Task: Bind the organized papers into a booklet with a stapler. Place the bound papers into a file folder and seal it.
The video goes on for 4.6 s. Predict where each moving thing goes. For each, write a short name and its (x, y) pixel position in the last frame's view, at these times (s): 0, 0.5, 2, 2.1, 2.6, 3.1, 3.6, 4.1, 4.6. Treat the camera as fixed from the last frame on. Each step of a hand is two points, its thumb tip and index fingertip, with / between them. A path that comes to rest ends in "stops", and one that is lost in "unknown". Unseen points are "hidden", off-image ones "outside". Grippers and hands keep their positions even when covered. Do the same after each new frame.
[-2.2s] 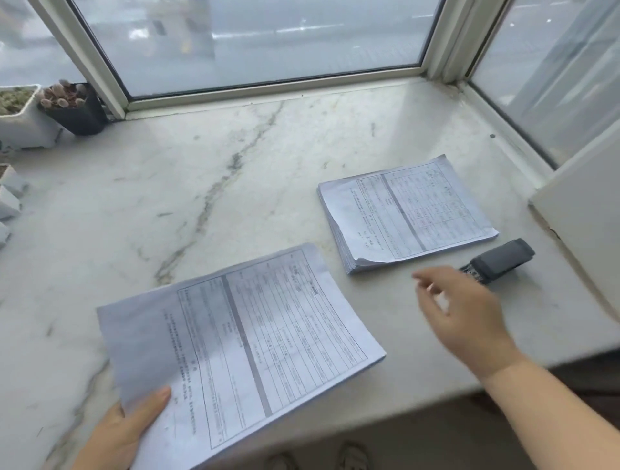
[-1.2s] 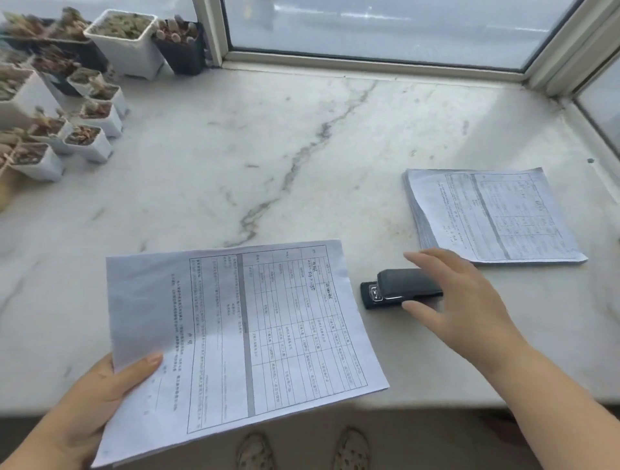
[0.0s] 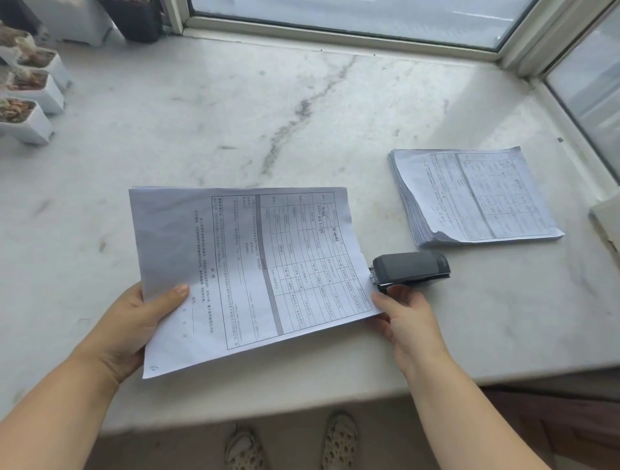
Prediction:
stack of printed forms: (254, 269) (259, 252) (261, 239) (259, 239) (257, 251) (258, 270) (276, 267) stops
black stapler: (410, 268) (410, 268) (414, 270) (416, 270) (398, 267) (410, 273) (413, 280) stops
left hand: (190, 289)/(202, 280) (194, 267)/(205, 259) (207, 243)/(214, 247) (205, 247)/(216, 249) (200, 268)/(202, 261) (241, 321)/(242, 321) (255, 339)/(264, 297) unknown
right hand: (370, 293)/(382, 288) (378, 291)/(391, 291) (358, 226)/(362, 214) (359, 229)/(363, 219) (377, 214)/(373, 218) (405, 277)/(403, 254) (500, 324)/(496, 291) unknown

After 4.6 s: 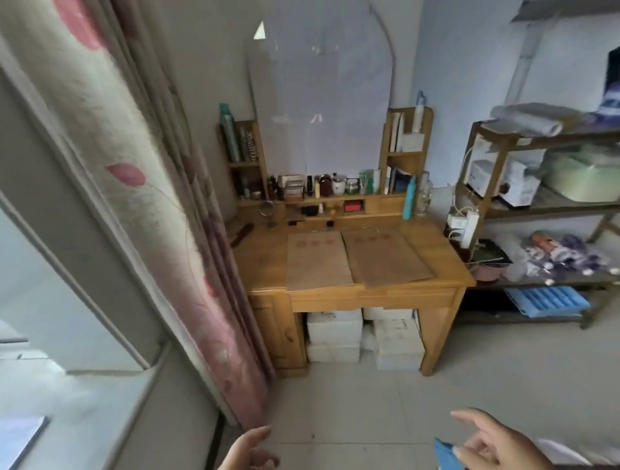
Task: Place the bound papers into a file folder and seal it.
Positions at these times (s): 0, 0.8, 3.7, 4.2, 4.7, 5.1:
brown string-tie file envelope: (386, 256) (386, 256) outside outside outside hidden
brown file envelope with taped flap: (318, 259) (318, 259) hidden outside outside outside

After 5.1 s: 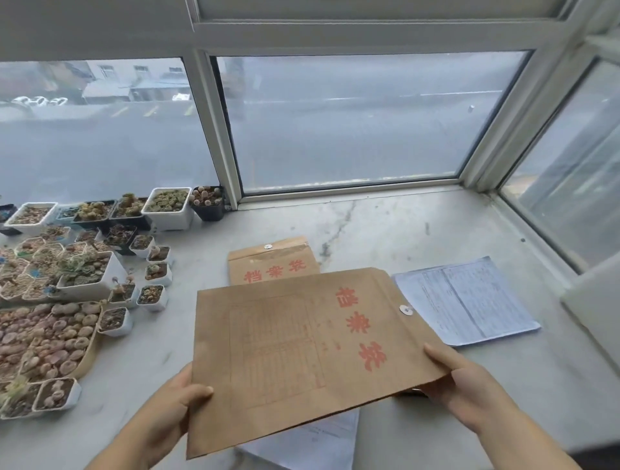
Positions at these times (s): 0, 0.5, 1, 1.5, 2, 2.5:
brown string-tie file envelope: (310, 354) (349, 330) (420, 292) (450, 268) stops
left hand: (209, 397)/(226, 365) (411, 316)/(402, 324) (390, 300)/(390, 304) (439, 303)/(433, 271) (440, 290)/(424, 267) (442, 292)/(428, 272)
right hand: (421, 348)/(408, 343) (411, 394)/(392, 338) (535, 327)/(529, 323) (510, 312)/(524, 307) (513, 306)/(514, 305) (513, 310)/(511, 301)

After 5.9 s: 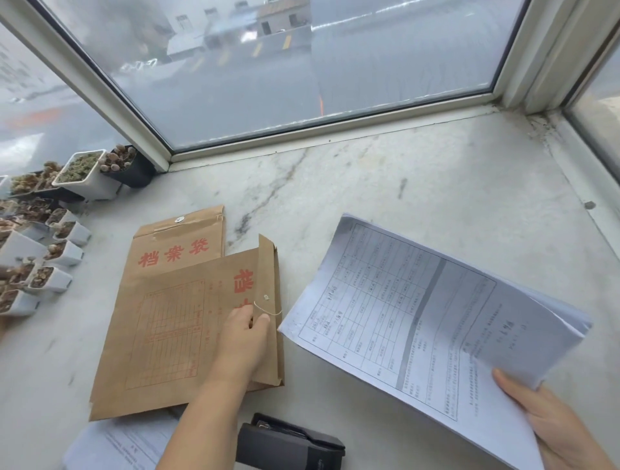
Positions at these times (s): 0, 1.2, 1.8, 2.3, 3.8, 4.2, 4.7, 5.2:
stack of printed forms with curled corner: hidden (418, 349) (403, 337) hidden hidden hidden hidden hidden
brown string-tie file envelope: hidden (213, 330) (248, 320) (283, 321) (389, 320) (364, 319) (391, 318) (389, 321)

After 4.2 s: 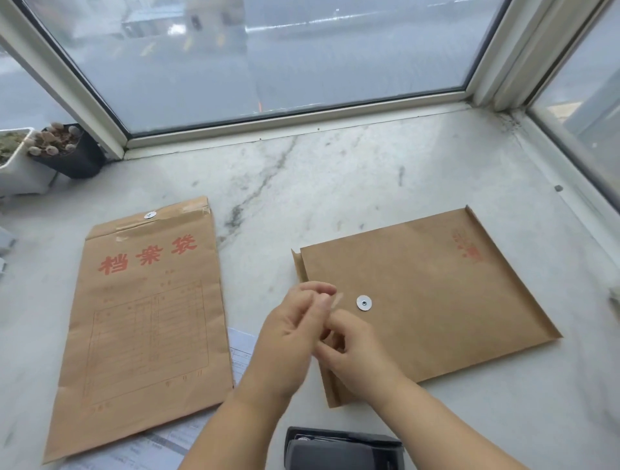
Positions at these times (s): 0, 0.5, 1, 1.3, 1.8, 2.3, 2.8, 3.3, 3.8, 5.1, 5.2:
black stapler: (344, 452) (344, 452) (344, 452) (344, 452) (344, 452) (344, 452) (344, 452) (344, 452) (334, 453) outside outside
brown string-tie file envelope: (426, 300) (427, 301) (427, 304) (426, 298) (421, 277) (538, 156) (538, 342) (541, 378) (541, 378) (522, 389) (529, 397)
left hand: (336, 291)/(337, 325) (331, 312)/(313, 301) (352, 307)/(351, 302) (350, 296)/(350, 286) (347, 264)/(351, 255) (376, 232)/(361, 218) (450, 356)/(448, 334) (419, 386)/(403, 328) outside outside/(510, 417) outside/(515, 405)
right hand: (305, 341)/(301, 330) (396, 295)/(384, 299) (409, 291)/(401, 302) (412, 292)/(417, 303) (394, 313)/(396, 322) (603, 186)/(602, 173) (579, 276)/(577, 245) (475, 358)/(468, 313) (350, 469)/(340, 429) outside outside

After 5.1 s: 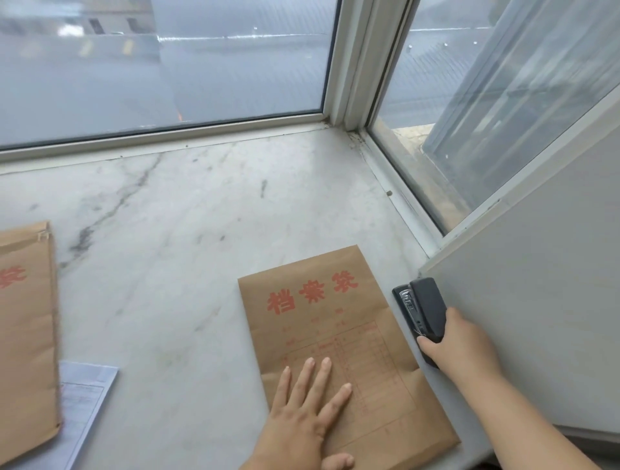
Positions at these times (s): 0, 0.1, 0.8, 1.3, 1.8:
stack of printed forms: (77, 412) (77, 412) (77, 412) (77, 412) outside
black stapler: (424, 315) (421, 316) (339, 345) (246, 377) hidden
brown string-tie file envelope: (341, 363) (340, 369) (264, 403) stops
left hand: (356, 469)/(343, 389) outside/(342, 378) outside outside outside
right hand: (421, 337)/(442, 328) (415, 338)/(446, 309) (87, 465)/(88, 463) outside outside

